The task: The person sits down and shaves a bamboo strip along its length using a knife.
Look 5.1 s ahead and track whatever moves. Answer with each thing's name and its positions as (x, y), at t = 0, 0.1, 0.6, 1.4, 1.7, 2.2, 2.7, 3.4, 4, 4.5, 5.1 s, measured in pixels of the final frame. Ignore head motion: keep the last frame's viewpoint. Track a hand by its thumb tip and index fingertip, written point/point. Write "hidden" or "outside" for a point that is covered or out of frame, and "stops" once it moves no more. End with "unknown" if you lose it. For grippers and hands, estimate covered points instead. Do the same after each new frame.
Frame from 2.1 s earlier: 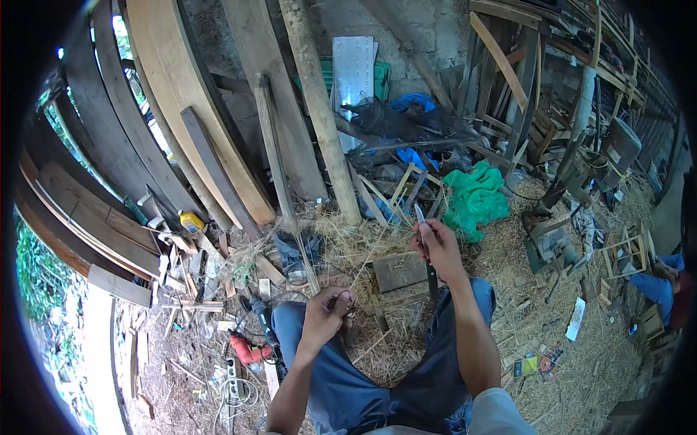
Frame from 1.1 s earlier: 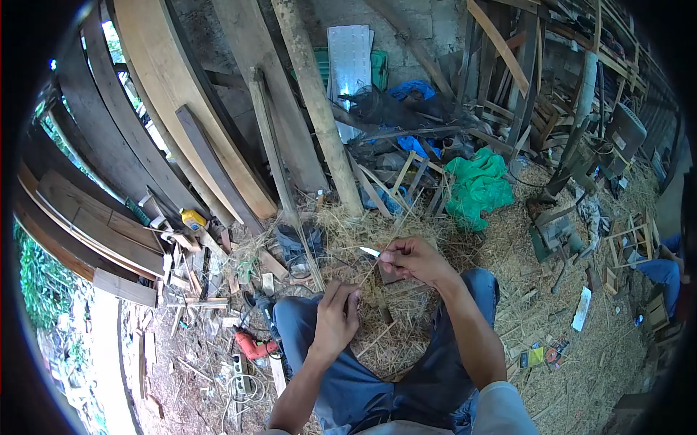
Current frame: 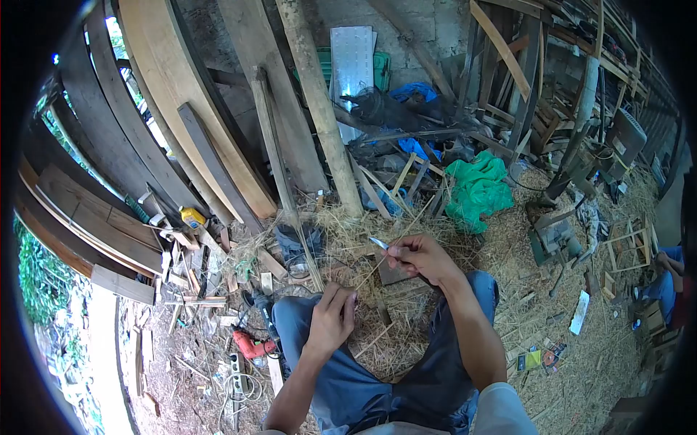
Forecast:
knife with dark handle: (386, 247) (391, 244) (398, 237) (397, 229) (391, 233) (379, 250) (410, 227) (397, 233) (365, 257) (399, 229) (405, 217)
thin bamboo strip: (380, 263) (381, 262) (379, 267) (363, 267) (352, 262) (371, 271) (380, 272) (370, 264) (359, 271) (377, 268) (375, 265)
left hand: (350, 297)/(352, 292) (350, 299)/(353, 295) (350, 302)/(354, 298) (338, 299)/(340, 296) (341, 287)/(344, 288) (353, 297)/(356, 297) (349, 311)/(352, 308) (342, 304)/(344, 302) (343, 298)/(346, 298) (346, 309)/(347, 307) (339, 307)/(340, 307)
right hand: (392, 250)/(387, 255) (397, 247)/(392, 253) (404, 239)/(402, 245) (403, 235)/(394, 228) (395, 242)/(388, 234) (383, 254)/(376, 255) (415, 227)/(408, 232) (402, 236)/(397, 238) (370, 261)/(361, 262) (405, 229)/(399, 236) (410, 219)/(404, 223)

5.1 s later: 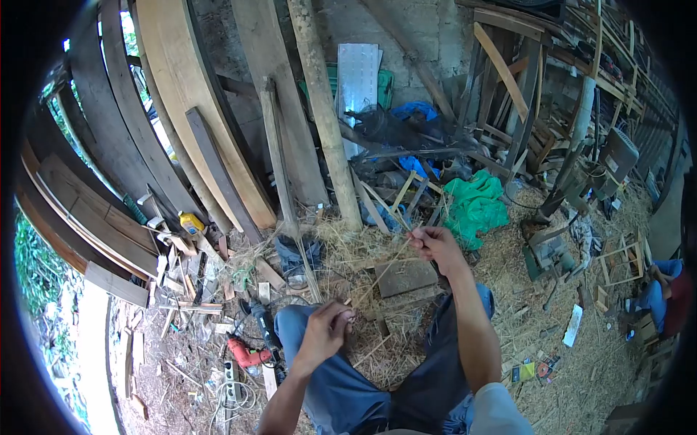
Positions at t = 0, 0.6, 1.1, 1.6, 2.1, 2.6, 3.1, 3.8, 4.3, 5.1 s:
knife with dark handle: (409, 231) (406, 232) (398, 238) (383, 251) (391, 249) (401, 239) (405, 234) (396, 245) (387, 253) (412, 237)
thin bamboo strip: (381, 274) (380, 275) (377, 273) (373, 276) (371, 275) (383, 274) (372, 272) (382, 279) (377, 279) (357, 275)
left hand: (347, 314)/(348, 313) (351, 313)/(352, 310) (357, 303)/(356, 299) (354, 303)/(355, 299) (350, 307)/(349, 305) (362, 309)/(360, 306) (353, 311)/(354, 311) (361, 310)/(366, 314) (360, 309)/(362, 310) (346, 306)/(351, 308)
right hand: (415, 232)/(408, 236) (410, 236)/(404, 241) (398, 245)/(391, 248) (394, 256)/(387, 261) (396, 252)/(387, 251) (406, 239)/(399, 246) (411, 237)/(405, 237) (401, 245)/(394, 252) (391, 256)/(384, 264) (412, 242)/(413, 227)

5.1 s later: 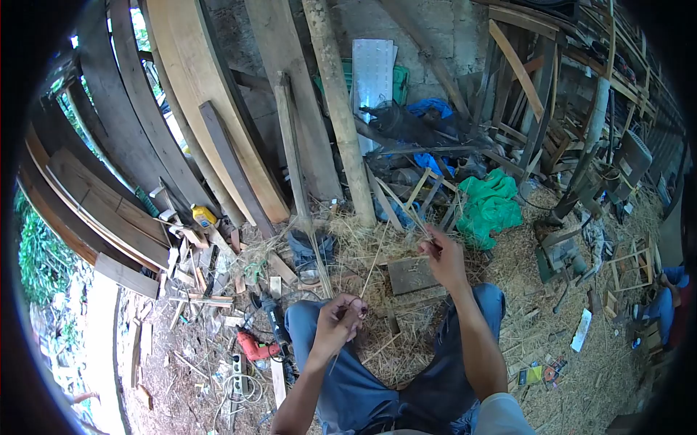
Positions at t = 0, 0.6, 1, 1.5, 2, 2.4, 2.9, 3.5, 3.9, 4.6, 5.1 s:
knife with dark handle: (427, 235) (407, 265) (402, 261) (373, 291) (398, 258) (375, 289) (372, 289) (383, 273) (373, 282) (446, 226) (379, 277)
thin bamboo strip: (370, 272) (374, 272) (373, 266) (380, 277) (382, 283) (382, 279) (382, 278) (384, 285) (381, 277) (388, 281) (384, 283)
left hand: (359, 303)/(364, 305) (365, 300)/(366, 297) (365, 293)/(366, 291) (372, 300)/(375, 300) (371, 309)/(370, 308) (374, 306)/(374, 306) (371, 311)/(372, 311) (374, 312)/(375, 312) (373, 307)/(375, 308) (366, 320)/(369, 320) (370, 309)/(373, 310)
right hand: (427, 240)/(428, 224) (419, 265)/(417, 242) (406, 264)/(405, 258) (383, 291)/(375, 288) (403, 264)/(395, 262) (381, 288)/(378, 290) (382, 289)/(377, 295) (387, 274)/(385, 282) (383, 279)/(381, 283) (448, 226)/(439, 229) (386, 279)/(380, 283)

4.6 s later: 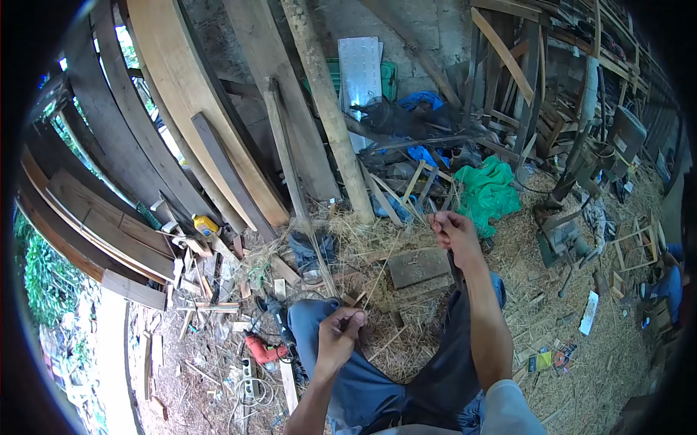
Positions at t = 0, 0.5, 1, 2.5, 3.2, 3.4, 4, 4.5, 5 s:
knife with dark handle: (437, 215) (372, 270) (364, 285) (365, 280) (374, 267) (379, 262) (436, 217) (411, 239) (399, 237)
thin bamboo strip: (381, 273) (378, 275) (373, 270) (373, 271) (375, 278) (375, 280) (384, 279) (350, 272) (347, 260)
left hand: (362, 313)/(366, 313) (365, 302)/(369, 303) (361, 300)/(367, 301) (361, 299)/(363, 299) (365, 304)/(366, 304) (363, 303)/(364, 302) (362, 317)/(364, 317) (346, 267)/(348, 266) (345, 253)/(344, 254)
right hand: (438, 215)/(430, 218) (379, 272)/(374, 275) (371, 282)/(366, 288) (373, 279)/(367, 284) (382, 267)/(377, 272) (384, 261)/(377, 268) (439, 212)/(431, 218) (409, 236)/(400, 239) (408, 240)/(402, 234)

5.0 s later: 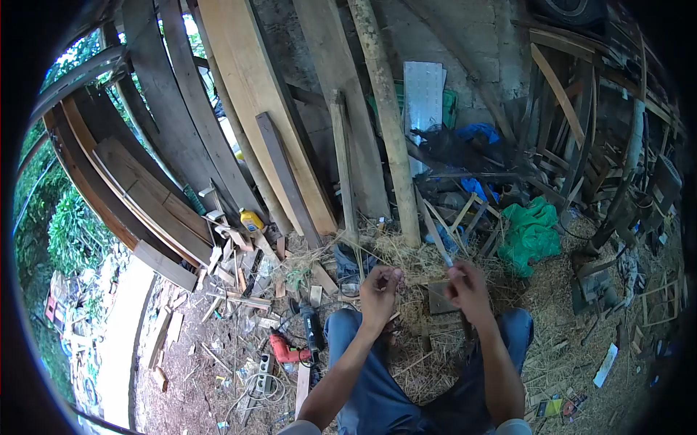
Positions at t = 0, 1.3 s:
knife with dark handle: (450, 264) (467, 253)
thin bamboo strip: (397, 278) (430, 297)
left hand: (397, 272)/(396, 272) (408, 321)/(409, 321)
right hand: (457, 269)/(452, 262) (473, 263)/(472, 250)

